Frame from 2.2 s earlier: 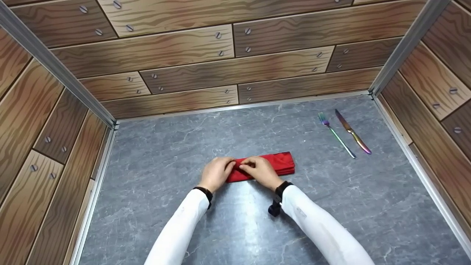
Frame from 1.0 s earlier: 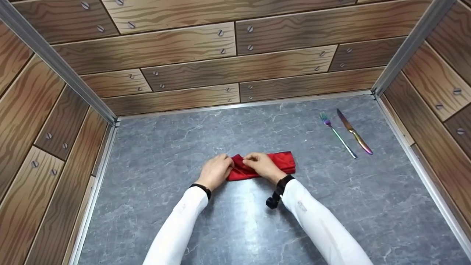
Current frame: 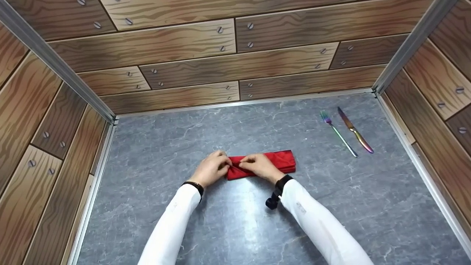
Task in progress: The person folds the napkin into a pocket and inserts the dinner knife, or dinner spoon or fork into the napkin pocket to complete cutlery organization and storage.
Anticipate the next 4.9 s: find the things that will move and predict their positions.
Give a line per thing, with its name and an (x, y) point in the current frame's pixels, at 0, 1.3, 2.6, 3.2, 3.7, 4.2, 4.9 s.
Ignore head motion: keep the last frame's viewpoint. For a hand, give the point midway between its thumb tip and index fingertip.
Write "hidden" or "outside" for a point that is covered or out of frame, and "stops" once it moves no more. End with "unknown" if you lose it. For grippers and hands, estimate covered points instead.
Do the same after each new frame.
right hand: (246, 167) (247, 175) (247, 177) (244, 177) (245, 178) (245, 176) (245, 171)

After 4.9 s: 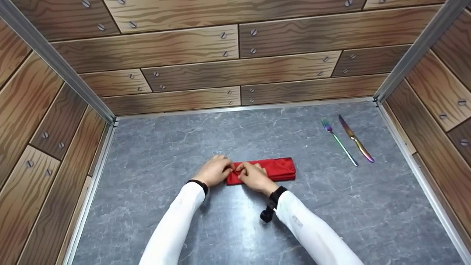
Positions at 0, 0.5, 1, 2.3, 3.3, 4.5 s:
red cloth napkin: (261, 171) (260, 171) (260, 171) (260, 173) (258, 159) (259, 168)
left hand: (239, 173) (247, 167) (252, 167) (240, 169) (236, 164) (250, 170)
right hand: (244, 177) (267, 163) (279, 167) (291, 167) (290, 160) (278, 166)

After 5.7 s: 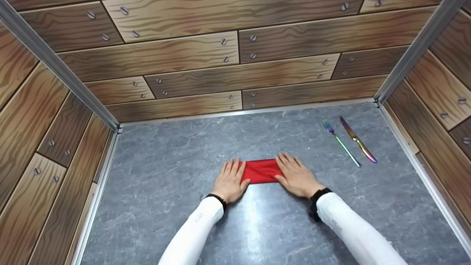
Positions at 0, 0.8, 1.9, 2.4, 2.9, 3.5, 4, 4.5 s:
left hand: (254, 172) (251, 171) (253, 196) (265, 206) (270, 208) (266, 207) (271, 206) (310, 204)

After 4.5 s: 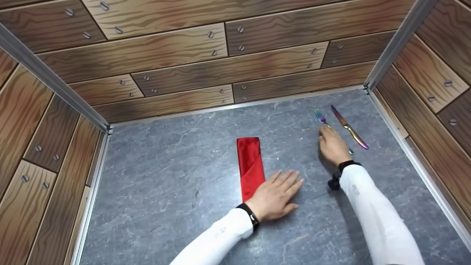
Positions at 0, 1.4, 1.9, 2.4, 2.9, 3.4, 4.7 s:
iridescent metal fork: (333, 132) (316, 153) (314, 155) (312, 156) (304, 151) (259, 137) (245, 160)
right hand: (325, 135) (318, 159) (318, 156) (315, 161) (305, 148) (264, 135) (252, 162)

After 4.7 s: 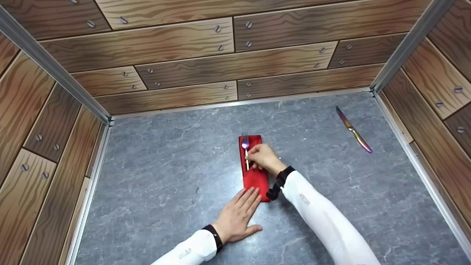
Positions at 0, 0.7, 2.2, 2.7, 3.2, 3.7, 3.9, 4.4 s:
left hand: (268, 213) (269, 213) (267, 211) (267, 211) (269, 209) (271, 204) (274, 201) (306, 191)
right hand: (254, 161) (255, 166) (255, 169) (255, 169) (259, 167) (294, 158) (311, 154) (341, 142)

